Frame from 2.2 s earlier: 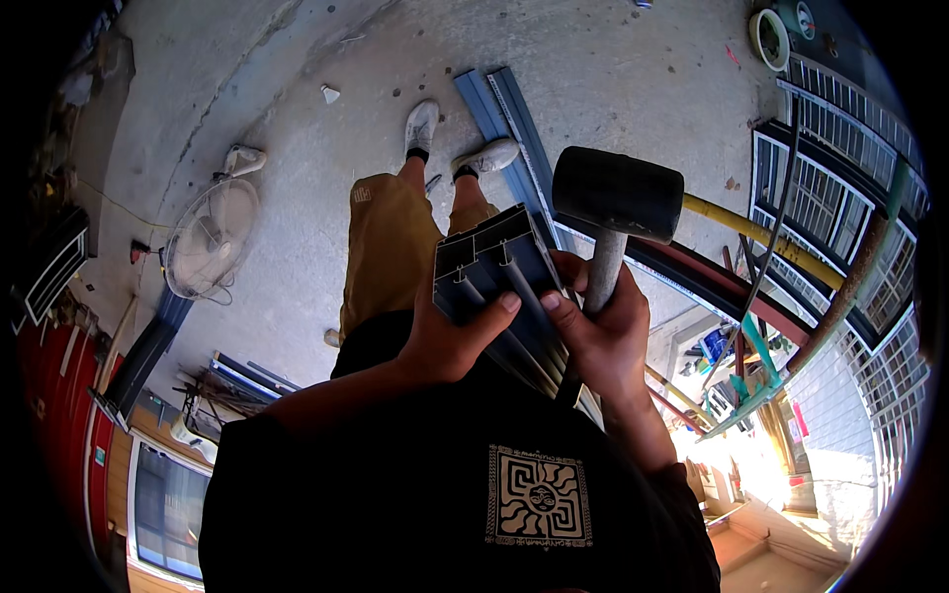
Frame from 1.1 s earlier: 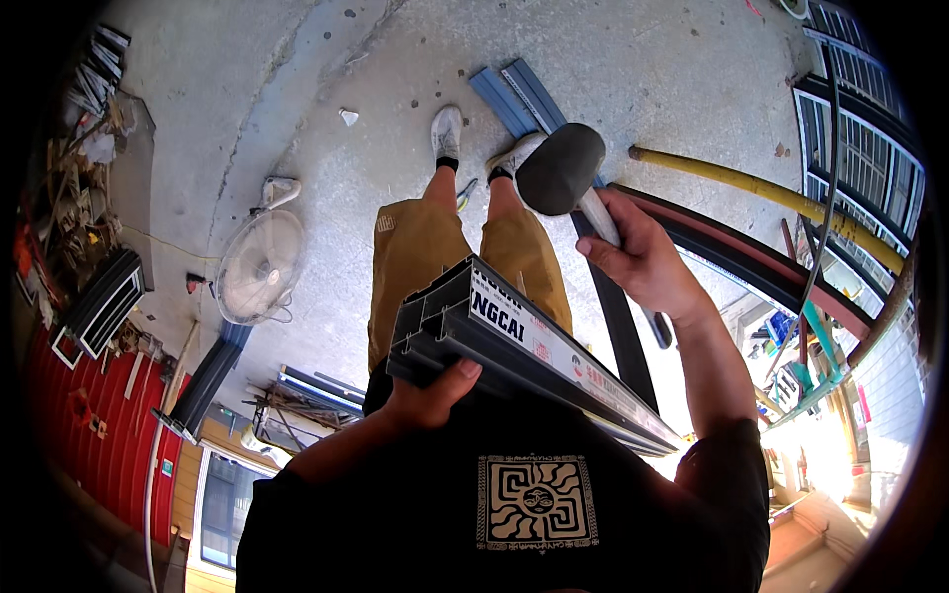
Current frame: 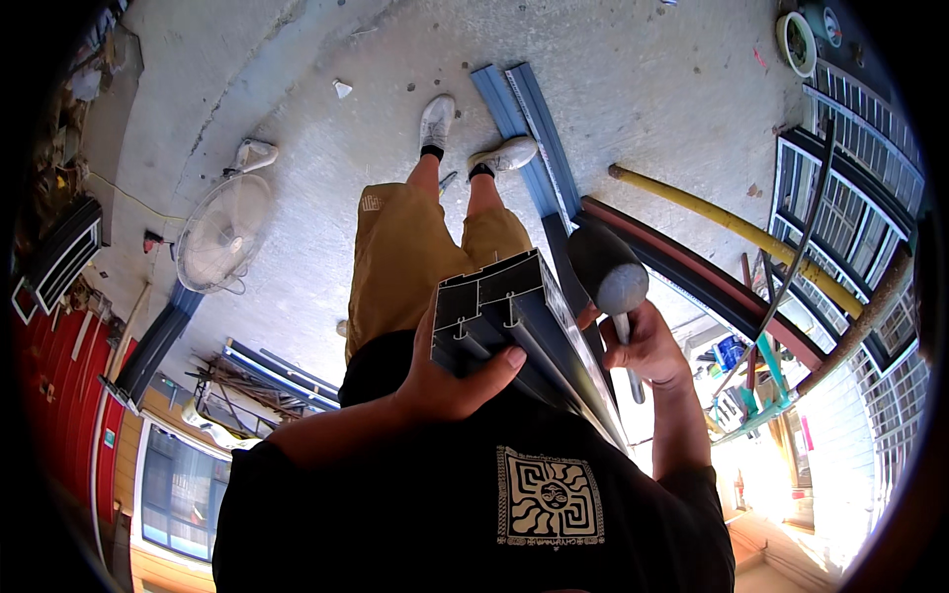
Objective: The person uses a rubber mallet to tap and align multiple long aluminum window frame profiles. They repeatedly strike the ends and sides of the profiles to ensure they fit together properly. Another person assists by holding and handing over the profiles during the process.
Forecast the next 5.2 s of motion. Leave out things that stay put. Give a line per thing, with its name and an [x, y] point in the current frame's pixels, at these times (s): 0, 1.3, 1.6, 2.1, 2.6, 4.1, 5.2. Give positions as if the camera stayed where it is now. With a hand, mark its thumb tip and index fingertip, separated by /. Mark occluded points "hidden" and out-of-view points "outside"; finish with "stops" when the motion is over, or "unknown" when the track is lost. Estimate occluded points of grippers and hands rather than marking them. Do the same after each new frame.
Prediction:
black rubber mallet: [615, 296] [634, 307] [619, 307] [591, 282] [597, 287] [607, 304] [646, 395]
long grey aluminum window frame profile with label tape: [541, 348] [554, 352] [555, 358] [547, 364] [539, 384] [538, 385] [585, 409]
left hand: [513, 352]/[501, 308] [545, 376]/[549, 311] [539, 374]/[545, 345] [502, 354]/[498, 305] [450, 344]/[477, 308] [447, 344]/[471, 304] [463, 293]/[461, 238]
right hand: [604, 357]/[591, 299] [596, 381]/[614, 316] [585, 380]/[602, 318] [557, 379]/[579, 316] [608, 315]/[592, 294] [604, 340]/[605, 322] [621, 434]/[635, 404]

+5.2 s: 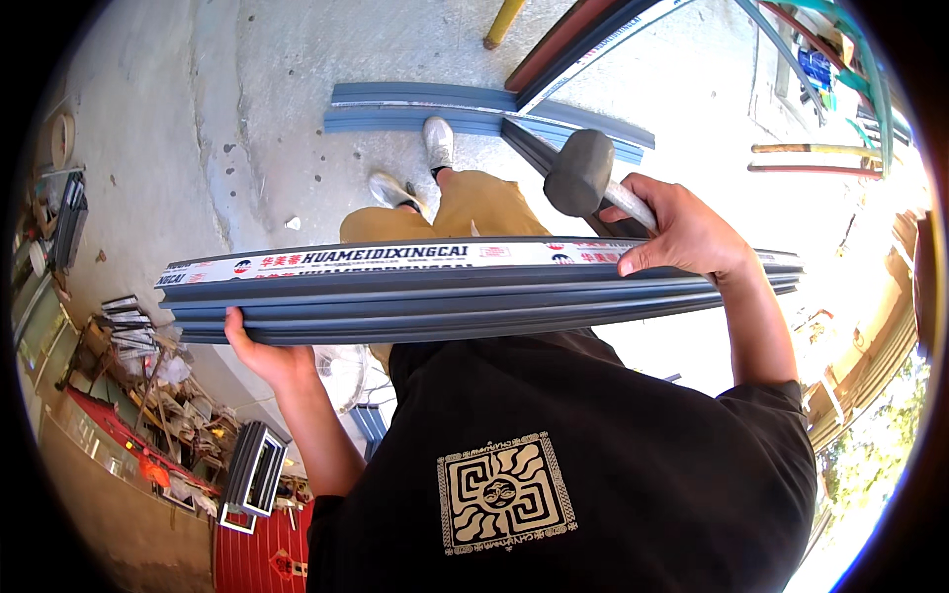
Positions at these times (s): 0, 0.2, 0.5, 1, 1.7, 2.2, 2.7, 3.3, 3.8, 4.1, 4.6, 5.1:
black rubber mallet: [605, 187] [610, 203] [602, 192] [603, 178] [561, 184] [554, 175] [542, 212] [483, 228] [543, 222] [580, 220] [614, 225] [625, 223]
long grey aluminum window frame profile with label tape: [482, 285] [490, 280] [495, 250] [489, 190] [564, 230] [551, 277] [558, 301] [550, 313] [556, 313] [565, 318] [581, 321] [589, 319]
left hand: [228, 305]/[240, 274] [225, 297]/[236, 264] [226, 280]/[238, 247] [385, 244]/[403, 220] [431, 249]/[429, 218] [436, 292]/[435, 261] [440, 316]/[444, 283] [444, 324]/[447, 290] [444, 330]/[446, 293] [438, 337]/[441, 296] [430, 339]/[427, 297] [428, 336]/[423, 297]
right hand: [614, 270]/[619, 211] [617, 281]/[627, 221] [614, 255]/[622, 207] [611, 229]/[612, 192] [574, 247]/[573, 197] [574, 190]/[567, 184] [569, 217]/[560, 210] [520, 220]/[511, 210] [579, 229]/[570, 217] [614, 227]/[603, 213] [647, 228]/[639, 218] [655, 229]/[651, 213]

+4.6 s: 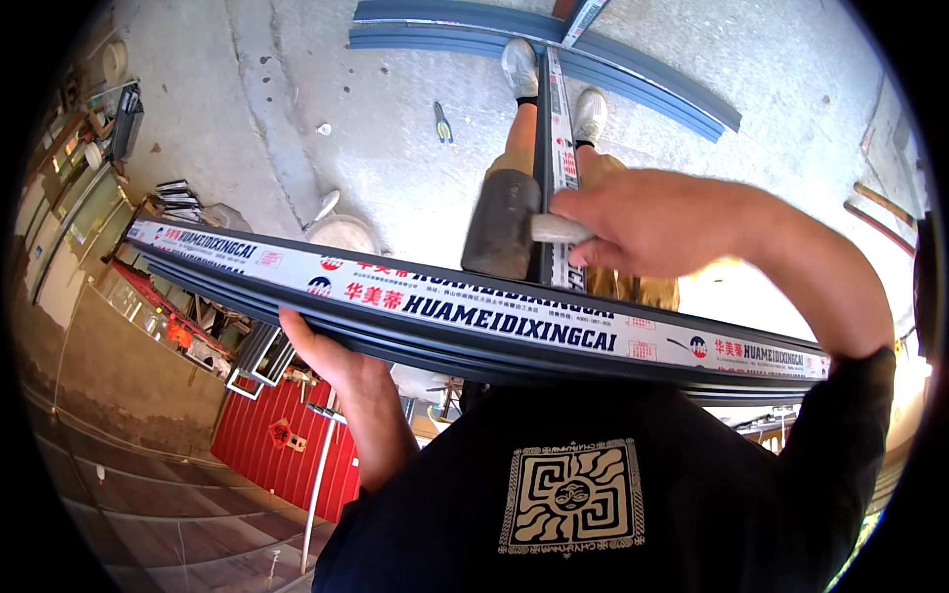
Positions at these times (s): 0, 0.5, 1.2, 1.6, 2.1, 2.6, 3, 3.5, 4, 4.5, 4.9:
black rubber mallet: [531, 227] [552, 228] [652, 220] [657, 217] [645, 215] [696, 238] [738, 342] [652, 360] [651, 360] [723, 294] [688, 197]
long grey aluminum window frame profile with label tape: [482, 326] [493, 328] [513, 332] [515, 332] [512, 333] [513, 319] [530, 336] [529, 337] [508, 337] [532, 324] [539, 330]
left hand: [288, 302]/[310, 257] [285, 300]/[305, 256] [279, 300]/[297, 259] [278, 299]/[296, 260] [277, 299]/[295, 258] [280, 291]/[303, 250] [308, 339]/[254, 300] [515, 297]/[483, 256] [524, 294]/[482, 258] [516, 312]/[482, 270] [506, 336]/[479, 276]
right hand: [583, 247]/[588, 224] [599, 253]/[613, 223] [694, 245]/[694, 223] [695, 251]/[694, 230] [686, 245]/[679, 212] [711, 300]/[720, 253] [733, 372]/[753, 344] [681, 380]/[690, 347] [685, 383]/[684, 350] [725, 336]/[742, 285] [715, 236]/[706, 206]

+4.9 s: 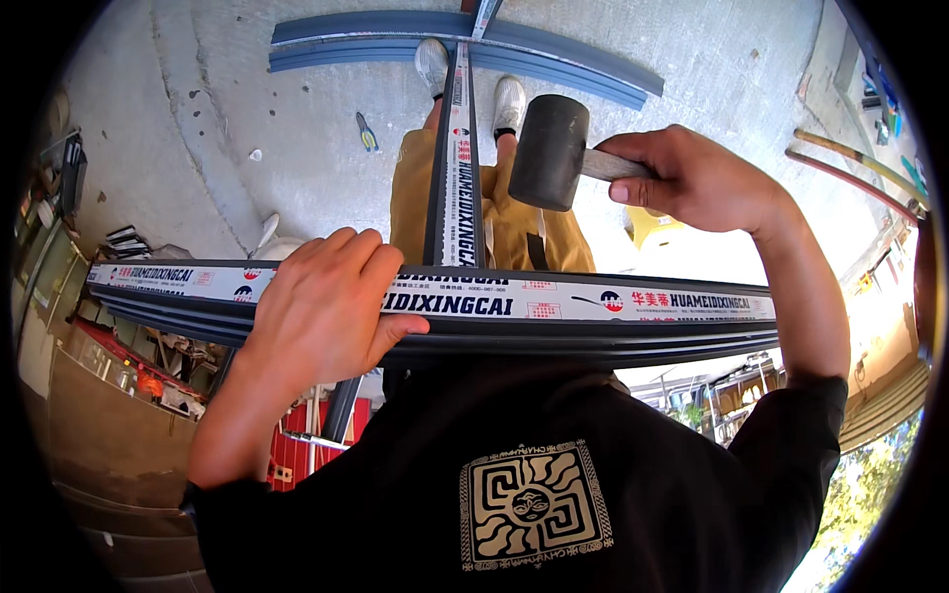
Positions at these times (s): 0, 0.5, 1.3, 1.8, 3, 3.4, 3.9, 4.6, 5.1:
black rubber mallet: [580, 160] [576, 227] [674, 225] [704, 242] [776, 218] [788, 252] [801, 260] [810, 186] [796, 324]
long grey aluminum window frame profile with label tape: [452, 314] [451, 318] [470, 323] [476, 318] [572, 310] [588, 302] [597, 299] [596, 295] [642, 274]
left hand: [417, 324]/[382, 272] [419, 337]/[381, 272] [426, 328]/[374, 270] [413, 327]/[371, 273] [673, 323]/[651, 291] [671, 318]/[650, 286] [669, 318]/[647, 285] [663, 308]/[644, 276] [655, 294]/[659, 232]
right hand: [611, 192]/[603, 166] [611, 237]/[604, 220] [700, 254]/[690, 237] [727, 263]/[724, 251] [797, 253]/[786, 230] [809, 261]/[799, 241] [818, 275]/[815, 261] [798, 217]/[810, 204] [769, 344]/[774, 317]

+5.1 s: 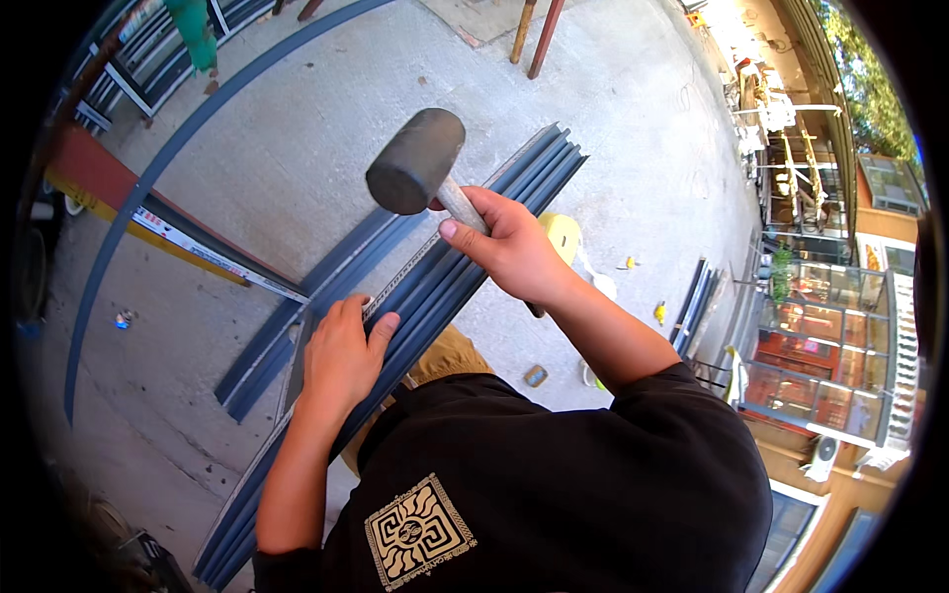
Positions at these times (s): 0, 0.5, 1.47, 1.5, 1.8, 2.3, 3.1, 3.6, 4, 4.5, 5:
black rubber mallet: [442, 185] [551, 264] [614, 306] [615, 303] [616, 266] [570, 185] [542, 154] [543, 142] [545, 133] [533, 141] [554, 129]
long grey aluminum window frame profile with label tape: [383, 323] [330, 286] [250, 245] [252, 250] [262, 254] [320, 249] [321, 311] [326, 313] [332, 309] [335, 312] [343, 309]
left hand: [395, 321]/[359, 296] [376, 356]/[345, 284] [355, 315]/[298, 244] [359, 308]/[303, 237] [410, 268]/[361, 193] [462, 241]/[424, 177] [465, 253]/[436, 190] [469, 258]/[436, 196] [469, 258]/[439, 195] [473, 256]/[442, 194] [476, 256]/[447, 192]
right hand: [441, 228]/[435, 212] [542, 298]/[535, 282] [615, 331]/[612, 311] [618, 328]/[614, 308] [625, 292]/[614, 275] [582, 208]/[568, 198] [555, 169]/[547, 158] [553, 164]/[545, 151] [551, 154]/[546, 141] [548, 160]/[540, 143] [562, 150]/[556, 137]

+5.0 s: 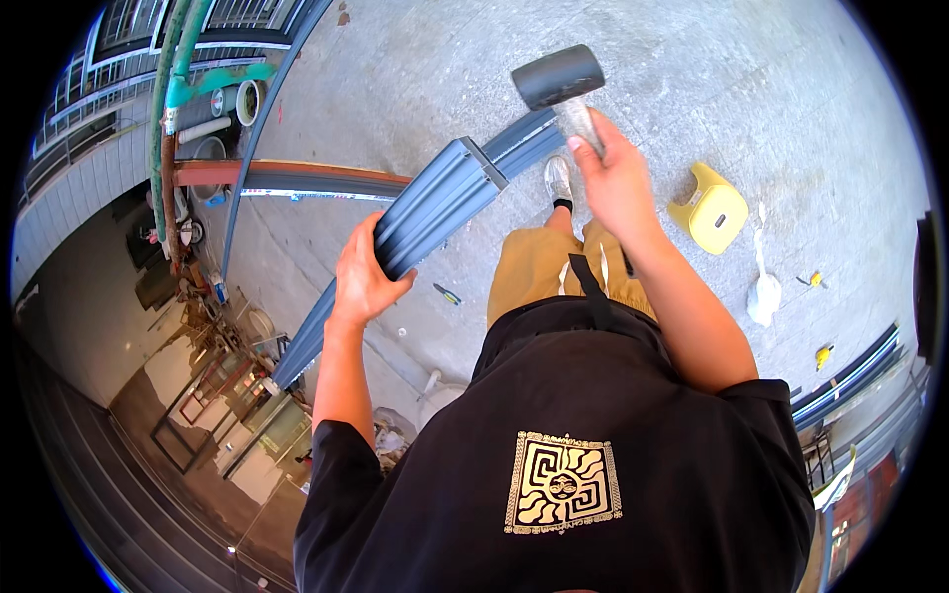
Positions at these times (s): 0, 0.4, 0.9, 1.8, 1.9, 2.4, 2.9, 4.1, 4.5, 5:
black rubber mallet: [568, 102] [622, 103] [578, 135] [401, 358] [401, 368] [447, 407] [527, 429] [542, 418] [556, 430] [577, 399]
long grey aluminum window frame profile with label tape: [393, 249] [386, 258] [343, 271] [343, 271] [343, 271] [343, 271] [332, 269] [335, 266] [327, 266] [298, 264]
left hand: [409, 270]/[380, 211] [412, 265]/[371, 202] [527, 310]/[501, 282] [453, 395]/[437, 367] [452, 399]/[438, 368] [431, 402]/[423, 367] [508, 427]/[505, 409] [523, 419]/[523, 402] [543, 422]/[546, 414] [570, 395]/[586, 384]
right hand: [572, 139]/[579, 112] [633, 148]/[638, 122] [573, 173]/[564, 143] [419, 366]/[404, 351] [417, 375]/[401, 359] [449, 392]/[423, 396] [338, 313]/[295, 288] [340, 308]/[300, 283] [315, 299]/[308, 261] [304, 258]/[306, 228]

